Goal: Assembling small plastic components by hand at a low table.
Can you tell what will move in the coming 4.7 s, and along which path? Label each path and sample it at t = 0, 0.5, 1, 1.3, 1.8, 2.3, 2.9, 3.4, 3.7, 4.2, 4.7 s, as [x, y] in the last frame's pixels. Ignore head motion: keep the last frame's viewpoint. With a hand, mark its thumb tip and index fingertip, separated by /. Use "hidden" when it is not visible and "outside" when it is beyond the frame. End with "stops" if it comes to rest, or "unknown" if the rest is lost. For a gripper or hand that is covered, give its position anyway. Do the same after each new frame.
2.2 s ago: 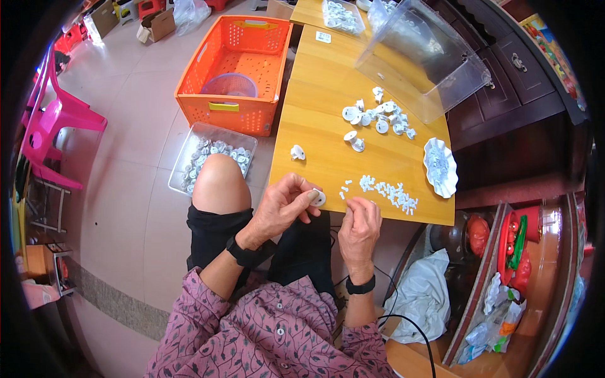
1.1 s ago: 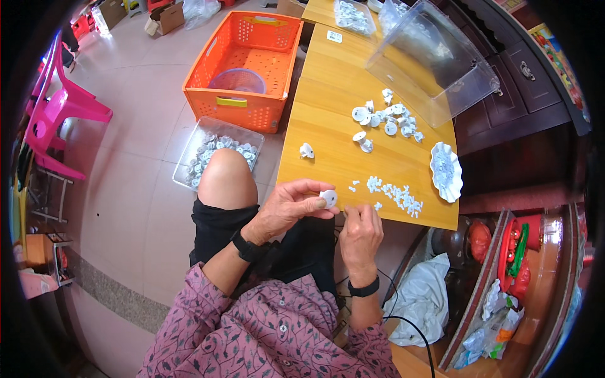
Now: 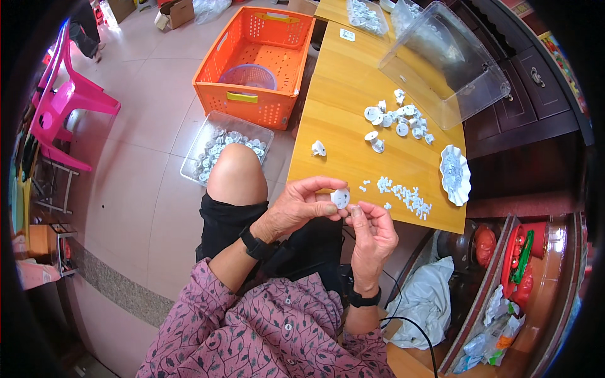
white round plastic component: [340, 198] [341, 202] [342, 203] [341, 203] [341, 205] [339, 207] [341, 206] [337, 204] [336, 204] [326, 202] hidden
left hand: [332, 205]/[343, 184] [333, 207]/[345, 188] [334, 206]/[346, 192] [336, 207]/[347, 193] [338, 211]/[348, 196] [338, 216]/[348, 200] [336, 214]/[346, 197] [335, 213]/[345, 197] [332, 211]/[343, 195] [322, 211]/[333, 193] [249, 140]/[234, 133]
right hand: [356, 210]/[359, 203] [350, 209]/[350, 207] [349, 209]/[352, 209] [349, 209]/[353, 208] [347, 211]/[352, 211] [346, 213]/[351, 215] [347, 213]/[351, 210] [344, 210]/[349, 212] [343, 210]/[348, 212] [335, 206]/[336, 207] [323, 165]/[320, 146]

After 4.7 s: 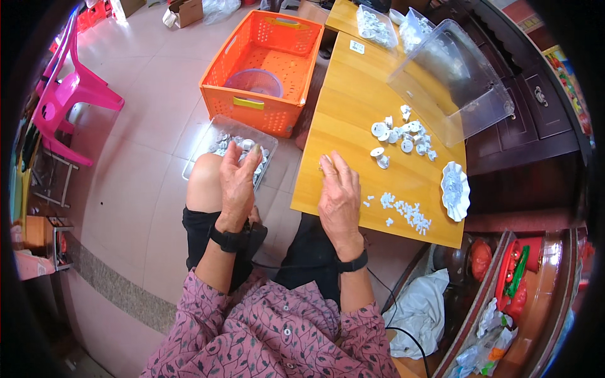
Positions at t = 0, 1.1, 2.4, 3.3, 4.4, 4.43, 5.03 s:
white round plastic component: [322, 164] [337, 218] [333, 205] [335, 212] [334, 211] [334, 210] hidden
tiny white plastic pin: [366, 204] [366, 203] hidden [340, 221] hidden hidden hidden
left hand: [258, 149]/[242, 141] [332, 214]/[341, 206] [323, 201]/[337, 195] [323, 203]/[337, 200] [329, 213]/[335, 205] [327, 212]/[333, 204] unknown
right hand: [330, 179]/[328, 160] [370, 220]/[372, 206] [354, 222]/[356, 220] [343, 224]/[354, 215] [336, 220]/[346, 214] [335, 219]/[346, 214] [334, 219]/[340, 221]

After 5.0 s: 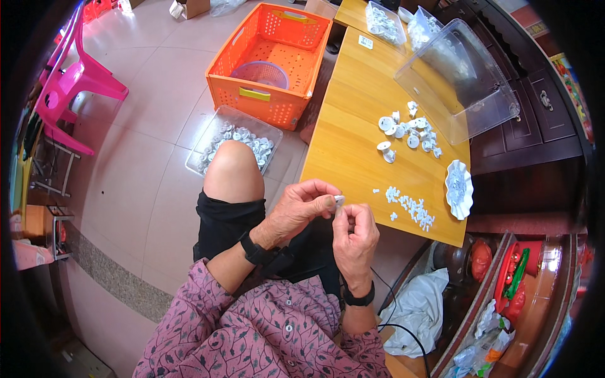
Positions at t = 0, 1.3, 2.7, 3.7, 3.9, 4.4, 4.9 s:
white round plastic component: hidden [344, 205] [328, 199] hidden hidden hidden hidden
right hand: [339, 211]/[345, 213] [342, 218]/[350, 217] [331, 216]/[333, 218] [297, 218]/[299, 215] [300, 218]/[302, 217] [310, 196]/[310, 190] [308, 195]/[308, 192]

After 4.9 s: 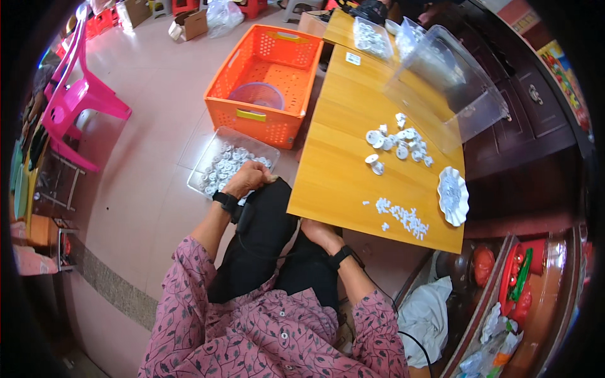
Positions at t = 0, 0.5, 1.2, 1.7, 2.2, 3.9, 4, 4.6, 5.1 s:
white round plastic component: [377, 168] [377, 168] [377, 168] [377, 168] hidden [324, 223] [323, 223] [327, 226] [326, 228]
white round plastic component: [372, 160] [372, 160] [350, 185] stops
tiny white plastic pin: [366, 203] [366, 203] [366, 203] [366, 203] [366, 203] [360, 212] [360, 212] [350, 224] [340, 236]
left hand: [275, 178]/[269, 179] [279, 178]/[275, 170] [328, 206]/[323, 185] [293, 188]/[292, 186] [308, 202]/[307, 200] [318, 226]/[328, 211] [317, 225]/[327, 210] [319, 229]/[327, 214] [318, 231]/[326, 214]
right hand: [302, 211]/[302, 207] [374, 205]/[373, 183] [361, 199]/[356, 168] [315, 260]/[316, 253] [297, 268]/[300, 262] [352, 227]/[360, 212] [350, 229]/[359, 214] [354, 231]/[358, 229] [346, 237]/[346, 232]

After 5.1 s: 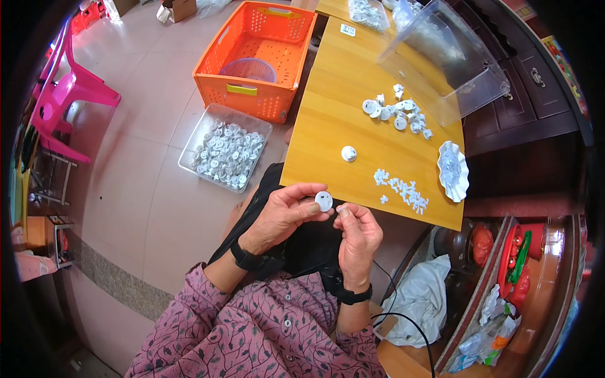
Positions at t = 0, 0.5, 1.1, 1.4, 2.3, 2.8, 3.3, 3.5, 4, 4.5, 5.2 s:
left hand: [315, 204]/[323, 186] [316, 204]/[324, 187] [317, 205]/[327, 189] [317, 205]/[326, 188] [320, 217]/[322, 193] [320, 218]/[321, 194] [320, 222]/[321, 198] stops
right hand: [345, 211]/[345, 206] [342, 208]/[345, 200] [344, 207]/[341, 210] [349, 205]/[343, 206] [335, 208]/[335, 209] [333, 211]/[338, 210] [331, 214]/[337, 212] [332, 215]/[338, 212] [332, 218]/[338, 214] [334, 218]/[340, 215] [332, 219]/[339, 219]

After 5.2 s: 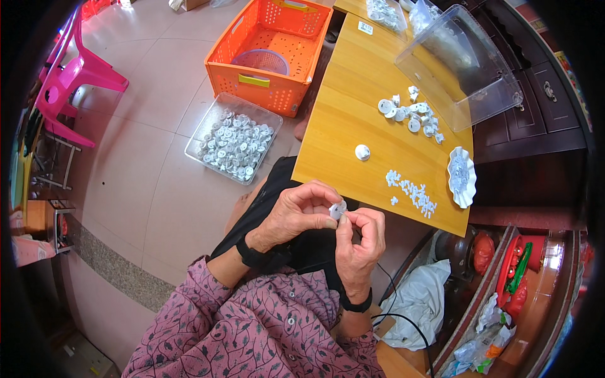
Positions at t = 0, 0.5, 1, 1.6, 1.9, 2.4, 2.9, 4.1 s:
white round plastic component: [337, 210] [336, 212] [339, 211] [338, 212] [338, 213] [341, 222] [344, 222] [363, 217]
left hand: [332, 224]/[335, 200] [331, 226]/[335, 202] [330, 224]/[334, 201] [329, 225]/[333, 203] [328, 225]/[332, 204] [336, 219]/[343, 213] [344, 213]/[348, 217] [359, 228]/[365, 204]
right hand: [343, 218]/[351, 218] [343, 219]/[350, 219] [343, 221]/[350, 221] [343, 221]/[350, 221] [343, 220]/[349, 221] [349, 221]/[353, 219] [355, 226]/[360, 218] [374, 225]/[379, 225]

